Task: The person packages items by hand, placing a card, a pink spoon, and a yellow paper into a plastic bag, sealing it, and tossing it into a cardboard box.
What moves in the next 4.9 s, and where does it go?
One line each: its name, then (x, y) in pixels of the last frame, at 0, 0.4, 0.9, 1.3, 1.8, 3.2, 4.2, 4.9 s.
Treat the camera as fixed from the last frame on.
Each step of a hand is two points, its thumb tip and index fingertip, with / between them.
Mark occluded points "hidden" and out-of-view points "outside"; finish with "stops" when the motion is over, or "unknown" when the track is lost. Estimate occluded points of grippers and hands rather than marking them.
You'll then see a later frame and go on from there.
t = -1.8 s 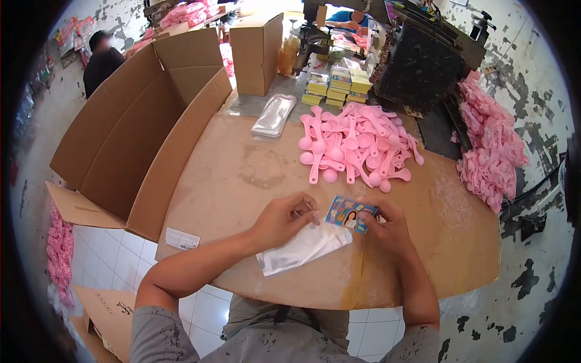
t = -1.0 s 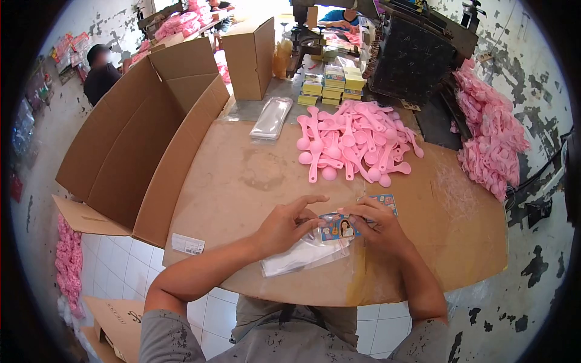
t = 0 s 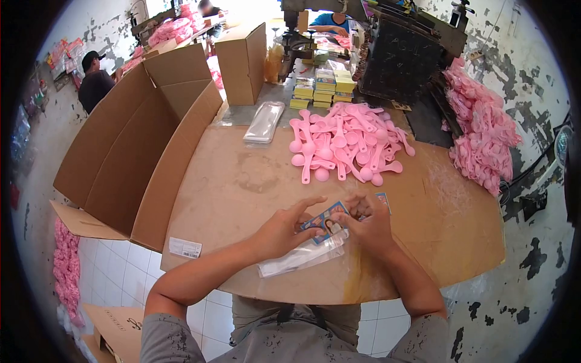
blue picture card with yellow back: (325, 223) (307, 231) (301, 221) (301, 219) (302, 234) (299, 243) (306, 228) (315, 220)
clear plastic bag: (310, 236) (303, 236) (297, 227) (298, 225) (299, 237) (297, 242) (306, 225) (315, 221)
pink plastic spoon: hidden hidden (386, 142) (341, 195) (334, 203) hidden (305, 247) hidden
left hand: (319, 233)/(324, 199) (316, 221)/(320, 203) (309, 209)/(312, 196) (308, 210)/(310, 194) (312, 215)/(317, 208) (308, 222)/(309, 190) (301, 200)/(308, 179) (303, 203)/(308, 194)
right hand: (338, 217)/(338, 206) (367, 178)/(369, 175) (399, 155)/(395, 145) (356, 181)/(348, 180) (348, 190)/(343, 172) (318, 199)/(313, 188) (419, 195)/(420, 173) (331, 204)/(328, 195)

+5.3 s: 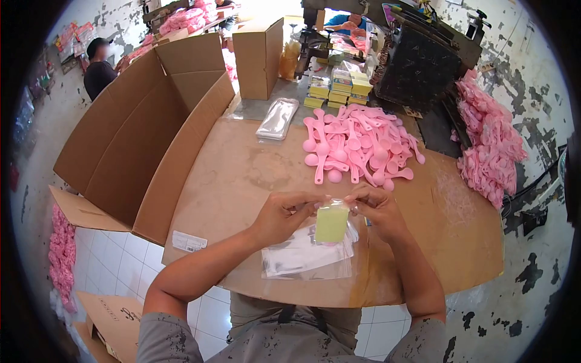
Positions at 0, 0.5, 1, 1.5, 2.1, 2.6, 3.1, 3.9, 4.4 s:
blue picture card with yellow back: (331, 223) (330, 223) (331, 215) (192, 80) hidden hidden hidden hidden hidden
clear plastic bag: (331, 223) (330, 225) (330, 216) (197, 77) hidden hidden hidden hidden hidden
pink plastic spoon: hidden (328, 246) (332, 238) (219, 59) hidden hidden hidden hidden hidden
blue picture card with yellow back: (377, 218) (377, 218) (377, 218) (377, 218) (388, 211) (386, 209) (344, 229) (365, 203) (360, 205)
clear plastic bag: hidden hidden hidden (313, 242) (313, 242) (308, 234) (305, 233) (307, 233) (303, 222)
left hand: (316, 206)/(324, 199) (320, 206)/(325, 199) (318, 199)/(324, 186) (227, 131)/(240, 118) (321, 259)/(337, 211) (311, 223)/(309, 210) (309, 213)/(309, 205) (315, 213)/(315, 206) (311, 203)/(311, 191)
right hand: (351, 206)/(345, 200) (348, 207)/(343, 200) (344, 216)/(341, 205) (373, 199)/(374, 188) (387, 216)/(385, 196) (389, 207)/(389, 195) (351, 224)/(345, 217) (369, 209)/(368, 195) (362, 208)/(361, 192)

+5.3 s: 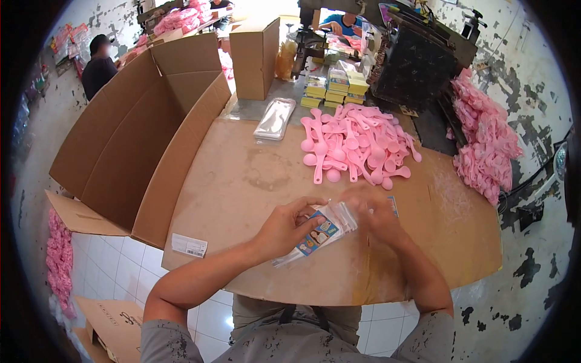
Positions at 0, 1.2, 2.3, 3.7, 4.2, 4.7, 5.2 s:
blue picture card with yellow back: (315, 233) (310, 250) (318, 243) (312, 252) (310, 257) (313, 260) (306, 254)
clear plastic bag: (310, 238) (312, 246) (322, 237) (315, 245) (312, 250) (314, 254) (310, 249)
pink plastic spoon: hidden (314, 241) hidden (293, 265) (290, 272) (293, 274) (285, 267)
left hand: (320, 220)/(325, 204) (324, 228)/(334, 221) (322, 224)/(328, 211) (323, 231)/(330, 197) (324, 235)/(335, 206) (330, 238)/(336, 205) (324, 235)/(334, 206)
right hand: (352, 201)/(349, 199) (361, 216)/(329, 191) (323, 215)/(326, 207) (356, 209)/(356, 201) (349, 200)/(355, 193) (343, 219)/(344, 209) (355, 200)/(357, 194)

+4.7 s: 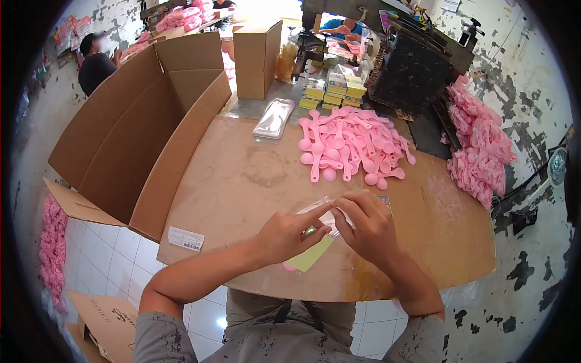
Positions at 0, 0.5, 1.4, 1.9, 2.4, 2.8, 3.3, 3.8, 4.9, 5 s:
blue picture card with yellow back: (310, 252) (303, 248) (309, 221) (314, 216) (325, 224) (325, 224) (324, 225) (324, 213) hidden hidden
clear plastic bag: (310, 250) (303, 245) (309, 220) (314, 216) (325, 223) (325, 224) (324, 226) (324, 215) hidden hidden
pink plastic spoon: (290, 266) (282, 260) (301, 242) (308, 239) (323, 246) (321, 244) (321, 247) (322, 237) hidden hidden
left hand: (326, 232)/(333, 200) (321, 229)/(331, 201) (310, 198)/(314, 191) (308, 193)/(315, 194) (314, 206)/(318, 202) (310, 207)/(316, 200) (311, 209)/(315, 204) (315, 206)/(317, 194) (311, 215)/(310, 202) (310, 214)/(310, 203)
right hand: (340, 213)/(341, 203) (351, 196)/(353, 190) (451, 202)/(449, 191) (348, 201)/(341, 198) (339, 207)/(335, 201) (345, 207)/(340, 202) (343, 211)/(340, 204) (339, 216)/(337, 196) (461, 200)/(461, 190) (459, 199)/(459, 191)

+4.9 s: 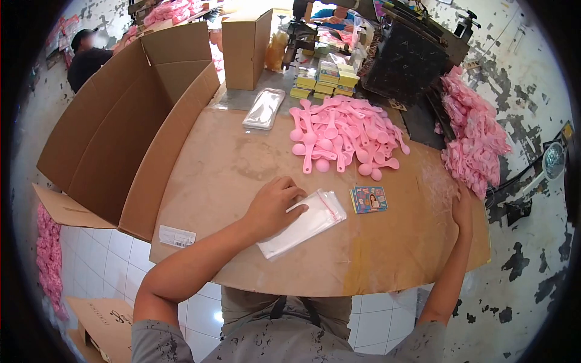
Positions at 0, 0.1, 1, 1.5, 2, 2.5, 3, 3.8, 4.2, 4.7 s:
blue picture card with yellow back: (370, 200) (370, 200) (355, 196) (346, 196) (321, 207) (301, 223) (301, 221) (303, 223) (306, 229) (304, 236)
pink plastic spoon: (385, 163) (385, 163) (385, 163) (385, 163) (385, 163) (385, 163) (379, 171) (343, 187) (332, 186) (299, 237)
left hand: (304, 208)/(303, 195) (303, 207)/(303, 196) (309, 204)/(308, 193) (312, 210)/(313, 188) (313, 207)/(313, 178) (310, 201)/(311, 180) (311, 203)/(315, 191) (313, 206)/(318, 192) (311, 204)/(318, 197) (315, 211)/(323, 203)
right hand: (456, 191)/(457, 181) (455, 190)/(455, 182) (368, 194)/(368, 184) (355, 190)/(354, 182) (339, 203)/(338, 192) (385, 165)/(386, 156) (385, 179)/(388, 176) (351, 181)/(354, 156) (339, 184)/(348, 156) (332, 210)/(327, 199)

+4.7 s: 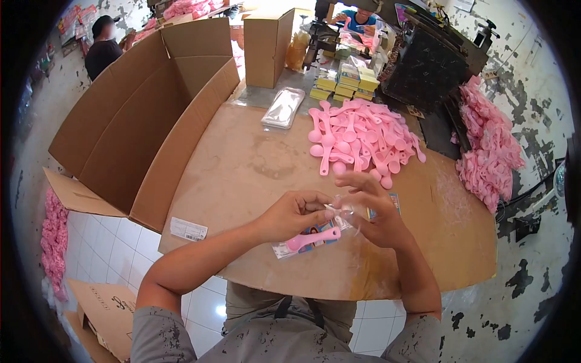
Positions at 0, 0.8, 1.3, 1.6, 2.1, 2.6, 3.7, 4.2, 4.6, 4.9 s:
blue picture card with yellow back: (317, 238) (331, 229) (318, 236) (317, 239) (315, 242) (320, 226) (330, 221) stops
clear plastic bag: (313, 236) (326, 229) (318, 233) (315, 236) (315, 239) (320, 224) (330, 221) stops
pink plastic spoon: (312, 239) hidden hidden hidden (301, 263) (320, 249) (337, 242) (338, 242) (334, 244) (332, 246)
left hand: (331, 213)/(338, 206) (330, 218)/(340, 201) (324, 211)/(334, 183) (323, 214)/(331, 180) (323, 213)/(332, 185) (322, 196)/(327, 175) (324, 199)/(329, 193) (322, 205)/(330, 197) stops
right hand: (348, 214)/(344, 203) (352, 203)/(350, 198) (341, 193)/(341, 184) (340, 193)/(340, 181) (374, 179)/(377, 174) (476, 205)/(480, 190) (347, 206)/(342, 199) stops

